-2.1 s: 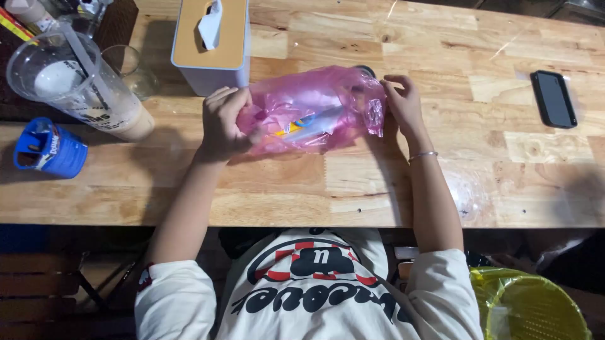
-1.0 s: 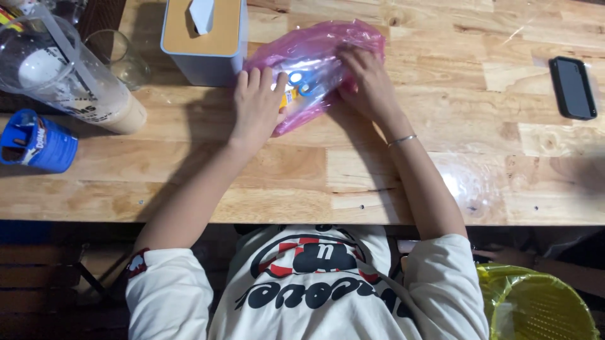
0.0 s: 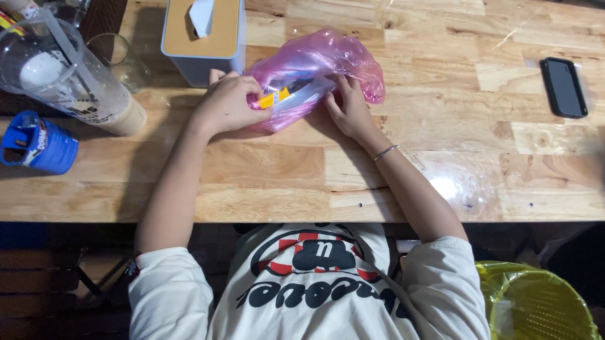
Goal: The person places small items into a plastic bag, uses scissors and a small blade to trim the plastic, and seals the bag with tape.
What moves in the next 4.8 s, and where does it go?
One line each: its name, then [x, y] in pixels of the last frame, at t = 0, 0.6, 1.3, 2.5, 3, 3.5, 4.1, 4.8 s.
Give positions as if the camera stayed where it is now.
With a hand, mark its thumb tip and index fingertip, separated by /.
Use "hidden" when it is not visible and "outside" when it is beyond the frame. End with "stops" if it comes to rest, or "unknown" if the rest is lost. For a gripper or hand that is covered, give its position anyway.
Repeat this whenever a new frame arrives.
pink plastic bag: [310, 80] [321, 66] [308, 83] [317, 75] [321, 47] stops
yellow-handled knife: [288, 91] [316, 94] [403, 108] [380, 105] stops
stack of clear plastic bags: [301, 87] [307, 75] [308, 90] [317, 72] [318, 47] [323, 49] [329, 54] [320, 50]
left hand: [271, 114]/[262, 107] [282, 111]/[288, 85] [293, 123]/[278, 111] [294, 86]/[291, 90] [273, 65]/[275, 61] [292, 62]/[295, 40] [277, 59]/[281, 62] [281, 37]/[284, 34]
right hand: [328, 96]/[324, 73] [313, 97]/[315, 88] [392, 88]/[405, 105] [316, 95]/[311, 76] [323, 70]/[319, 47] [345, 35]/[343, 40] [300, 70]/[291, 59] [311, 68]/[314, 36]

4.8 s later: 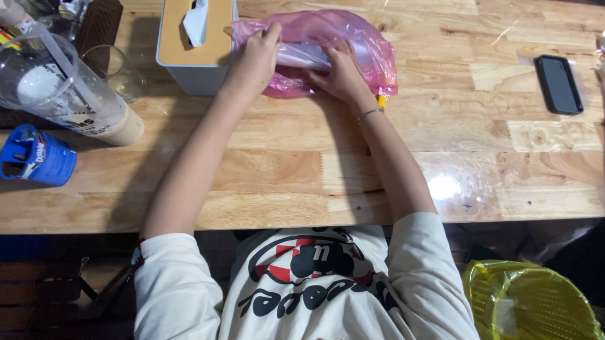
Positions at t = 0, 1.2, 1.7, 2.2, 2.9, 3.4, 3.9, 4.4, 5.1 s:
pink plastic bag: [317, 53] [315, 50] [315, 49] [311, 48] [308, 50] [308, 50] [308, 50] [308, 50] [313, 32]
black tape roll: hidden hidden hidden hidden [341, 112] [266, 111] [253, 94] stops
clear plastic bag: [307, 55] hidden [449, 50] [421, 114] [421, 114] [421, 114] [330, 153] [305, 142] [299, 171]
stack of clear plastic bags: [314, 55] [330, 46] [322, 49] [316, 45] [316, 45] [316, 45] [316, 45] [316, 45] [316, 26]
left hand: [274, 43]/[277, 39] [294, 44]/[295, 44] [278, 49]/[276, 48] [282, 58]/[268, 30] [224, 99]/[237, 79] [131, 209]/[134, 199] [290, 157]/[252, 91] [296, 114]/[289, 114] [298, 143]/[295, 143]

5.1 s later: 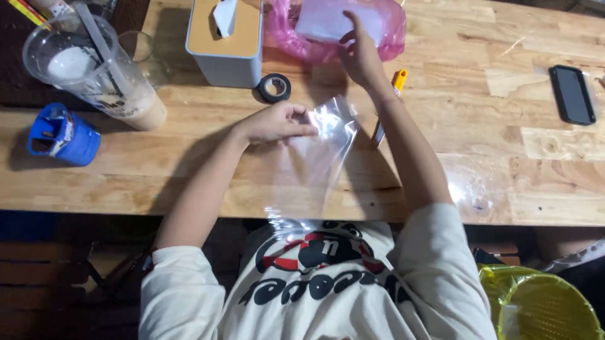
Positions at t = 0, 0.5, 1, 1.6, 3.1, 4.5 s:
pink plastic bag: [336, 26] [336, 34] [336, 34] [336, 34] [340, 17] [328, 17]
clear plastic bag: [310, 165] [313, 140] [351, 125] [330, 146] [301, 146] [297, 149]
stack of clear plastic bags: [338, 21] [340, 26] [340, 26] [340, 26] [332, 2] [336, 0]
left hand: [317, 133]/[313, 133] [318, 95]/[302, 109] [291, 99]/[295, 102] [337, 120]/[313, 45] [332, 104]/[342, 83] [329, 103]/[344, 88]
right hand: [339, 47]/[345, 11] [301, 220]/[313, 159] [411, 118]/[410, 127] [361, 118]/[359, 124] outside/[365, 2] [332, 36]/[339, 41]

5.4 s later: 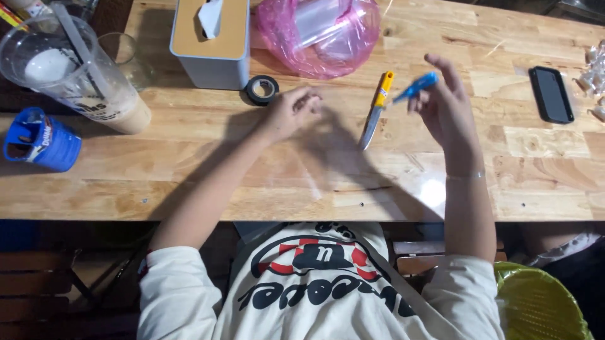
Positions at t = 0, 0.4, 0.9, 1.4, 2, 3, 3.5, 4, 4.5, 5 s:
blue-handled scissors: [414, 88] [396, 190] [411, 209] [375, 243] [372, 257] [368, 258] [364, 257] [363, 256] [365, 259] [367, 271]
clear plastic bag: [298, 151] [300, 127] [317, 166] [280, 196] [284, 198] [285, 196] [284, 199] [285, 198] [303, 213] [311, 237]
left hand: [315, 101]/[320, 99] [322, 80]/[322, 86] [325, 112]/[317, 111] [226, 140]/[211, 151] [219, 116]/[226, 103] [236, 136]/[235, 110] [229, 137]/[231, 112] [233, 139]/[234, 113] [242, 171]/[265, 142] [277, 198]/[287, 172]
right hand: [428, 75]/[426, 59] [408, 199]/[405, 211] [415, 227]/[418, 207] [390, 283]/[344, 228] [379, 294]/[340, 246] [369, 293]/[340, 250] [361, 288]/[342, 248] [356, 282]/[344, 246] [365, 293]/[342, 250] [372, 302]/[341, 264]

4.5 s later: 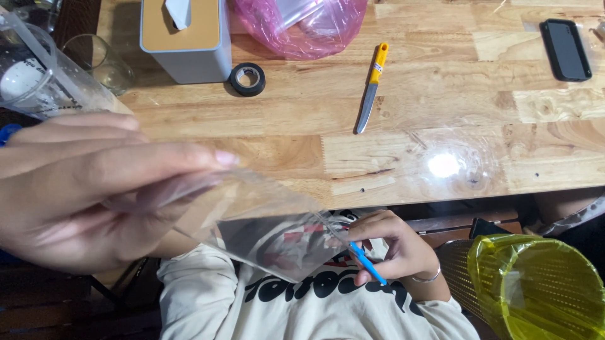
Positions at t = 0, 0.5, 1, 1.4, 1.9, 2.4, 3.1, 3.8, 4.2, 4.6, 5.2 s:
blue-handled scissors: [357, 251] [358, 265] [359, 261] [358, 258] [357, 257] [356, 257] [360, 259] [358, 254] [359, 254] [358, 252] [363, 266]
clear plastic bag: [265, 222] [270, 251] [272, 245] [273, 243] [272, 245] [274, 246] [295, 247] [293, 242] [294, 241] [295, 239] [308, 253]
left hand: [189, 183]/[212, 148] [229, 210]/[236, 181] [243, 203]/[244, 169] [237, 199]/[238, 166] [248, 203]/[245, 170] [250, 204]/[243, 170] [296, 211]/[298, 183] [292, 203]/[296, 175] [294, 198]/[295, 172] [294, 198]/[295, 172] [314, 211]/[311, 186]
right hand: [358, 287]/[333, 244] [362, 299]/[332, 259] [359, 293]/[333, 254] [356, 290]/[334, 248] [351, 286]/[334, 249] [358, 291]/[331, 249] [359, 294]/[327, 250] [354, 288]/[331, 247] [353, 285]/[336, 241] [349, 280]/[334, 244] [362, 296]/[319, 245]

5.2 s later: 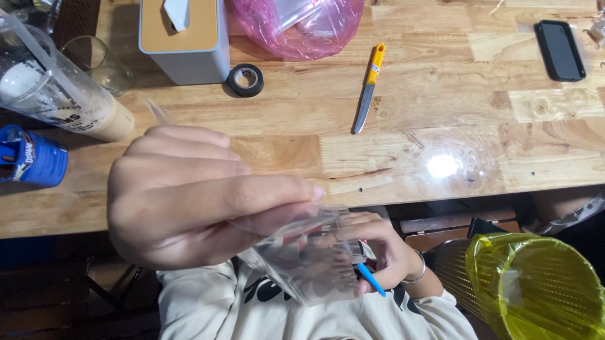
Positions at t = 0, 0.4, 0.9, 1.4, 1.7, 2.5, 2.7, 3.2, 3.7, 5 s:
blue-handled scissors: [360, 264] [357, 255] [406, 266] [375, 263] [371, 256] [359, 248] [365, 250] [363, 249] [361, 247] [359, 241]
clear plastic bag: [304, 250] [291, 237] [283, 231] [286, 230] [288, 233] [297, 236] [307, 242] [307, 243] [302, 241] [300, 242]
left hand: [310, 209]/[307, 184] [282, 189]/[285, 169] [266, 171]/[271, 152] [275, 166]/[276, 151] [264, 166]/[268, 153] [304, 181]/[304, 167] [321, 198]/[323, 178] [321, 211]/[325, 182] [320, 204]/[321, 182] [314, 207]/[316, 182]
right hand: [360, 295]/[317, 245] [355, 282]/[322, 235] [417, 301]/[363, 259] [388, 300]/[359, 267] [379, 291]/[333, 248] [361, 281]/[338, 214] [362, 281]/[342, 221] [357, 280]/[337, 221] [356, 278]/[341, 230] [345, 266]/[338, 232]

